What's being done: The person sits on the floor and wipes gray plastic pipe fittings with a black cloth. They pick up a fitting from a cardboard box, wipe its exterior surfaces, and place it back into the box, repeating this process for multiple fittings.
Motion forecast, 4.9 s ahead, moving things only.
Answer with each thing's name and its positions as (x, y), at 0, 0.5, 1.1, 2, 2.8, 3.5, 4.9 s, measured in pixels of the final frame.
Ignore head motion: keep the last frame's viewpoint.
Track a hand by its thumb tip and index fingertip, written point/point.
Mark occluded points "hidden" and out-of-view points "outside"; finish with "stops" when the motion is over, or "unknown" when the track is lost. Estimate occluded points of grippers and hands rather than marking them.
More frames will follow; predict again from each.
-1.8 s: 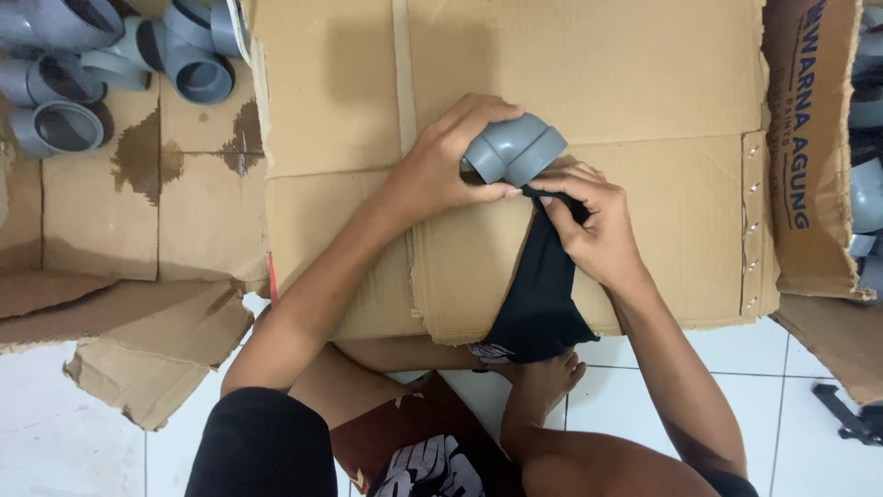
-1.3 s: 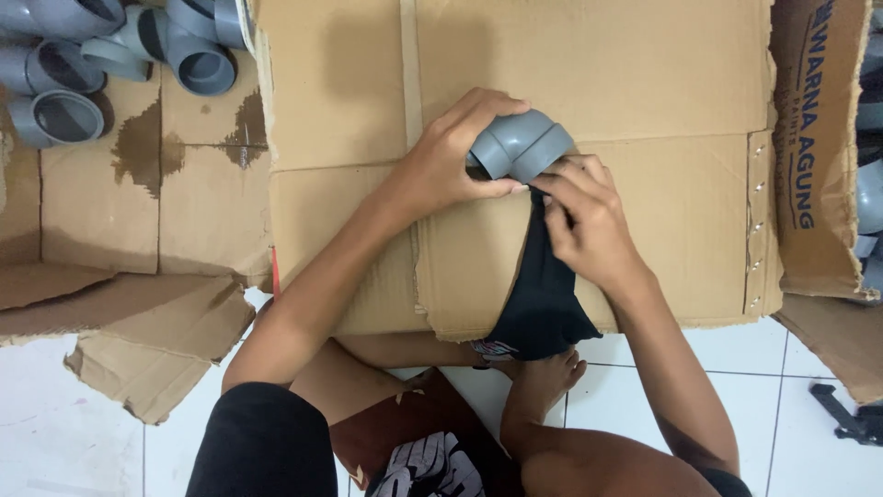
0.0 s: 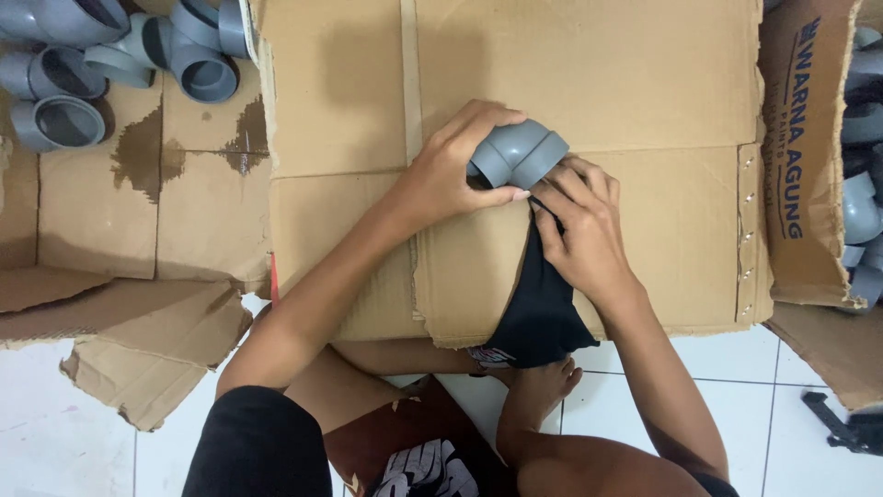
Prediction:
right hand: (538, 203)/(524, 194) (543, 197)/(528, 206) (545, 202)/(536, 181) (544, 206)/(524, 193) (554, 209)/(534, 185) (562, 208)/(537, 187) (536, 215)/(527, 184)

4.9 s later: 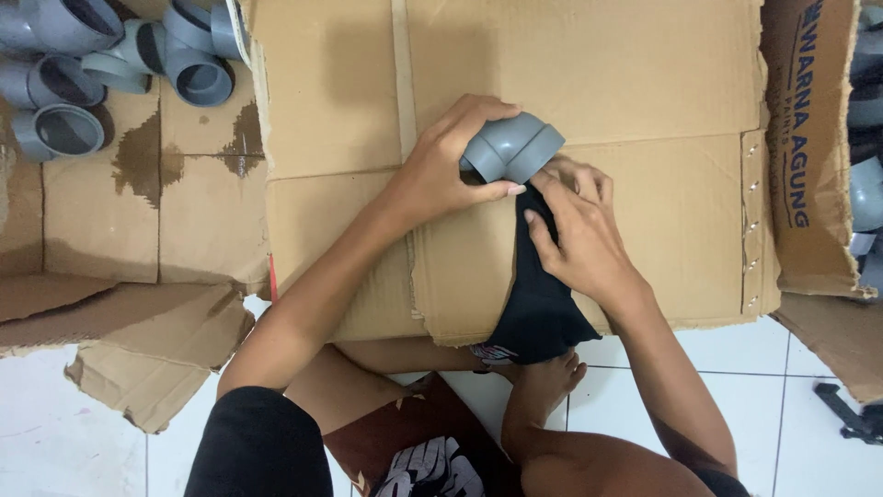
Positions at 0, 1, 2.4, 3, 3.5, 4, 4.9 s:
gray plastic elbow pipe fitting: (513, 148) (517, 152) (530, 169) (532, 158) (541, 167) (534, 160) (526, 159)
left hand: (518, 189)/(521, 112) (523, 196)/(524, 116) (531, 212)/(539, 133) (533, 203)/(534, 125) (533, 210)/(543, 134) (531, 207)/(537, 125) (529, 209)/(530, 122)
right hand: (534, 209)/(524, 178) (549, 207)/(546, 171) (553, 205)/(562, 134) (554, 179)/(586, 117) (582, 188)/(598, 126) (562, 191)/(582, 115) (545, 201)/(573, 127)

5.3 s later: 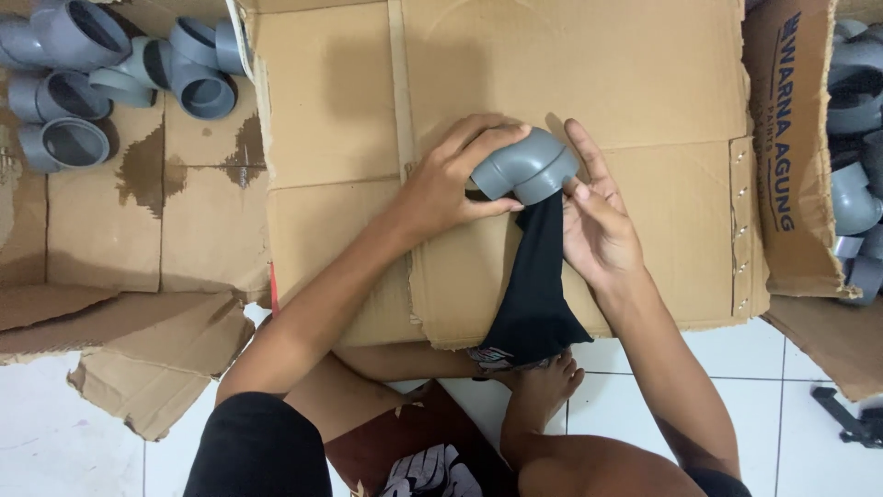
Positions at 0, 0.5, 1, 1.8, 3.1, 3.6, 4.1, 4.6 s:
gray plastic elbow pipe fitting: (527, 166) (530, 176) (520, 166) (535, 175) (530, 177) (531, 172) (529, 172) (534, 185)
left hand: (524, 206)/(528, 131) (522, 210)/(536, 140) (527, 214)/(521, 122) (526, 205)/(544, 141) (531, 230)/(529, 131) (533, 223)/(527, 126) (528, 219)/(528, 131) (532, 228)/(535, 144)
right hand: (580, 190)/(576, 135) (573, 183)/(568, 139) (545, 203)/(582, 146) (588, 178)/(578, 136) (552, 208)/(580, 136) (561, 195)/(586, 141) (563, 190)/(579, 140) (572, 189)/(581, 148)

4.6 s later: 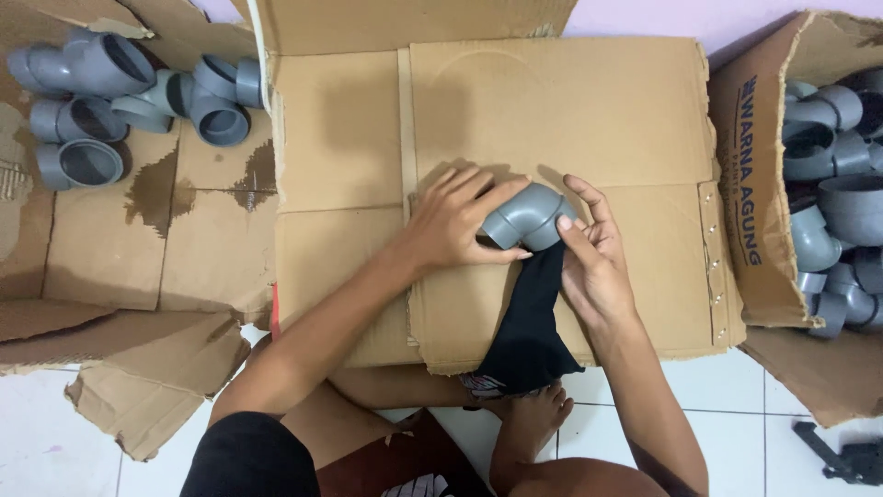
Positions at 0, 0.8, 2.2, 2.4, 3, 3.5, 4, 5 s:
left hand: (527, 256)/(530, 180) (531, 262)/(534, 189) (512, 264)/(516, 186) (511, 258)/(513, 180) (527, 270)/(535, 186) stops
right hand: (562, 222)/(570, 185) (567, 219)/(566, 186) (529, 248)/(559, 194) (540, 242)/(571, 196) (557, 235)/(586, 197) (561, 237)/(588, 203) (567, 249)/(581, 194) (591, 236)/(575, 187)

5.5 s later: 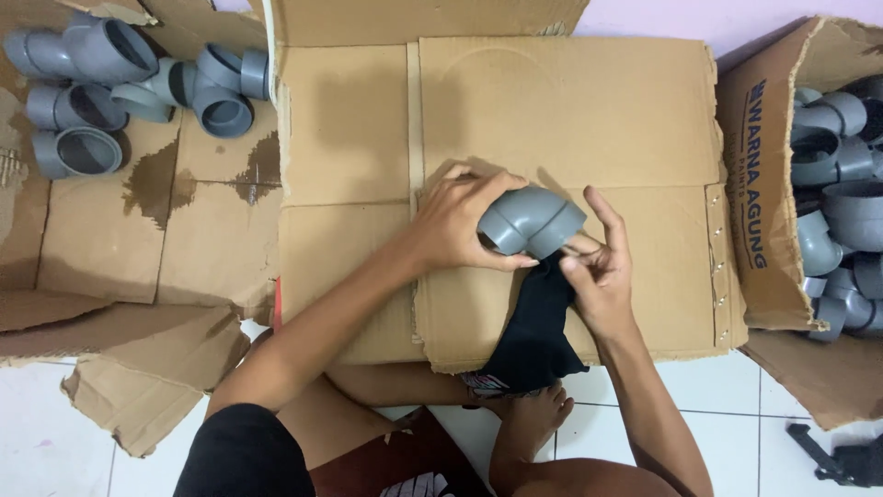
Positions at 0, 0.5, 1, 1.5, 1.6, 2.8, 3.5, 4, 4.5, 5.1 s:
gray plastic elbow pipe fitting: (531, 221) (516, 213) (515, 221) (509, 214) (510, 213) (503, 216) stops
black cloth: (535, 333) (536, 343) (533, 342) (533, 345) stops
left hand: (532, 271)/(530, 187) (524, 244)/(506, 193) (522, 241)/(502, 197) (516, 233)/(497, 187) (520, 233)/(502, 177) (509, 242)/(510, 188) (512, 243)/(514, 187) (508, 239)/(510, 183) (513, 248)/(510, 186) (514, 251)/(511, 188)
right hand: (561, 260)/(595, 190) (514, 276)/(532, 213) (525, 273)/(552, 199) (523, 266)/(525, 215) (527, 264)/(525, 219) (531, 274)/(504, 224) (533, 287)/(505, 222) (529, 283)/(501, 223) (530, 277)/(517, 212) (539, 287)/(531, 218)

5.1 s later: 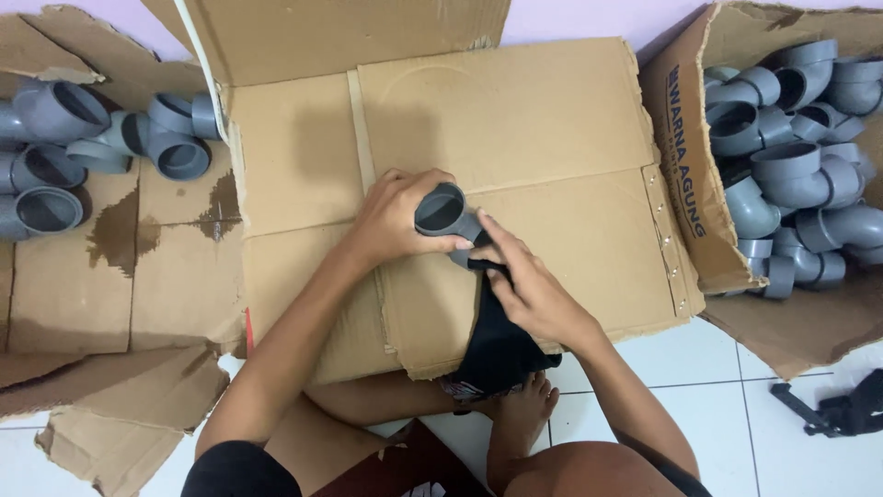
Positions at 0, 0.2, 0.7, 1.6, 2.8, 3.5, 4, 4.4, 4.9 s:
gray plastic elbow pipe fitting: (448, 218) (450, 221) (455, 220) (458, 222) (470, 229) (466, 226) (463, 220) (469, 232) (473, 231)
left hand: (467, 248)/(457, 189) (468, 252)/(458, 192) (469, 254)/(462, 192) (474, 257)/(466, 192) (486, 273)/(480, 191) (482, 260)/(471, 191) (481, 258)/(467, 184) (486, 269)/(477, 195) (493, 264)/(477, 195)
right hand: (494, 278)/(477, 214) (485, 269)/(473, 200) (488, 268)/(479, 202) (491, 257)/(493, 190) (506, 263)/(493, 218) (476, 286)/(489, 213) (462, 285)/(484, 205) (497, 264)/(497, 187) (473, 301)/(499, 214)

